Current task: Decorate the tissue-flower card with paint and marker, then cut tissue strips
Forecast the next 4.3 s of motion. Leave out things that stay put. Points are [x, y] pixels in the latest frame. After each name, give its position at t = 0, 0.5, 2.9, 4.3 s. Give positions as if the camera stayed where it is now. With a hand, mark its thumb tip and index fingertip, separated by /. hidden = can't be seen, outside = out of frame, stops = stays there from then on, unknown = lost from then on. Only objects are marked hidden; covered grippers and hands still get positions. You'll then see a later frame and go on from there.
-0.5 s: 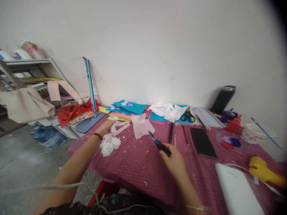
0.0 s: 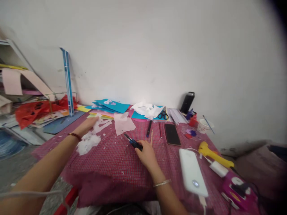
blue and black utility knife: [134, 142] [129, 144] [121, 135] [121, 135]
black scissors: [163, 114] [163, 114] hidden [104, 135]
white tissue strip: hidden [102, 115] [99, 120] [83, 129]

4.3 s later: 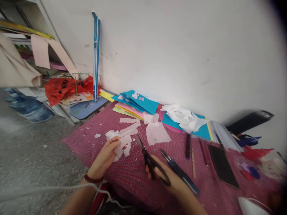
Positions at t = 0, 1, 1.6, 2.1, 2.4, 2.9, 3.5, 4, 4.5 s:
black scissors: [150, 160] [150, 163] [147, 163] [148, 163] [146, 164] [147, 165] [143, 163] [160, 161] [158, 170]
white tissue strip: [123, 143] [130, 145] [130, 141] [131, 145] [127, 140] [131, 141] [130, 144] [134, 133] hidden
left hand: [106, 140]/[104, 140] [115, 143]/[112, 143] [114, 142]/[110, 142] [115, 143]/[112, 142] [109, 141]/[106, 142] [115, 142]/[111, 144] [115, 142]/[113, 144] [114, 131]/[116, 128] [114, 125]/[113, 126]
right hand: [138, 167]/[127, 157] [134, 167]/[127, 161] [136, 174]/[124, 165] [132, 169]/[125, 161] [136, 175]/[125, 167] [134, 176]/[125, 170] [132, 178]/[124, 170] [139, 165]/[134, 159] [134, 188]/[127, 170]

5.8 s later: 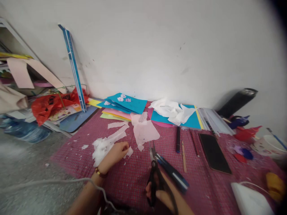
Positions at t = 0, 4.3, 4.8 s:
black scissors: [157, 176] [211, 151] [223, 120]
right hand: [137, 190]/[131, 173] [174, 148]/[174, 140] [189, 123]/[192, 121]

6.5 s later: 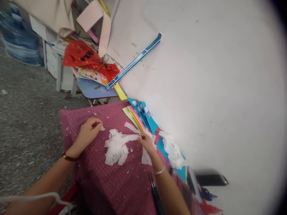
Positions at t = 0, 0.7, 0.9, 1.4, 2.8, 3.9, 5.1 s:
blue and black utility knife: [155, 192] [155, 192] [155, 192] [155, 192] hidden [155, 204] [153, 207]
long white tissue strip: [131, 138] [148, 151] [156, 157] [136, 150] [106, 134] [155, 187] [155, 194]
left hand: [83, 121]/[84, 122] [120, 142]/[121, 139] [129, 149]/[131, 137] [115, 143]/[110, 140] [85, 122]/[79, 128] [136, 178]/[131, 178] [135, 181]/[134, 178]
right hand: [120, 132]/[121, 133] [136, 139]/[135, 140] [137, 146]/[136, 146] [124, 148]/[124, 142] [103, 129]/[100, 128] [143, 213]/[142, 199] [140, 214]/[137, 195]

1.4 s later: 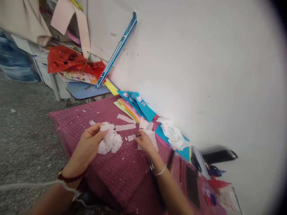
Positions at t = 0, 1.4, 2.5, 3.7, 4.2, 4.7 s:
blue and black utility knife: [151, 167] hidden [158, 180] [152, 181] [154, 183] [155, 183]
long white tissue strip: [107, 128] [68, 116] [140, 163] [139, 168] [141, 171] [139, 172]
left hand: [93, 128]/[90, 126] [52, 111]/[48, 117] [125, 159]/[121, 160] [125, 161]/[124, 159] [128, 163]/[123, 164] [125, 167]/[119, 170]
right hand: [119, 136]/[119, 130] [94, 121]/[90, 121] [144, 191]/[142, 179] [136, 190]/[133, 174] [137, 190]/[136, 174] [139, 187]/[139, 174]

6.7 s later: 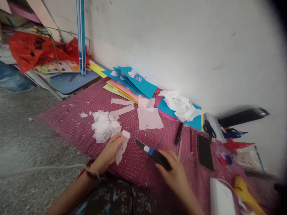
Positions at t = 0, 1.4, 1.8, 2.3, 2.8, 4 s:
blue and black utility knife: [155, 155] [150, 160] [152, 162] [155, 163] [155, 163] [154, 158]
long white tissue strip: [122, 148] [131, 159] [132, 161] [134, 160] [131, 164] [124, 138]
small tissue square: [126, 134] [140, 140] stops
left hand: [112, 135]/[111, 137] [118, 155]/[120, 148] [121, 147]/[121, 146] [123, 152]/[118, 160] [121, 158]/[114, 165] [110, 134]/[114, 138]
right hand: [142, 161]/[140, 149] [138, 166]/[134, 155] [139, 166]/[136, 154] [142, 166]/[139, 154] [143, 168]/[140, 155] [141, 163]/[139, 152]

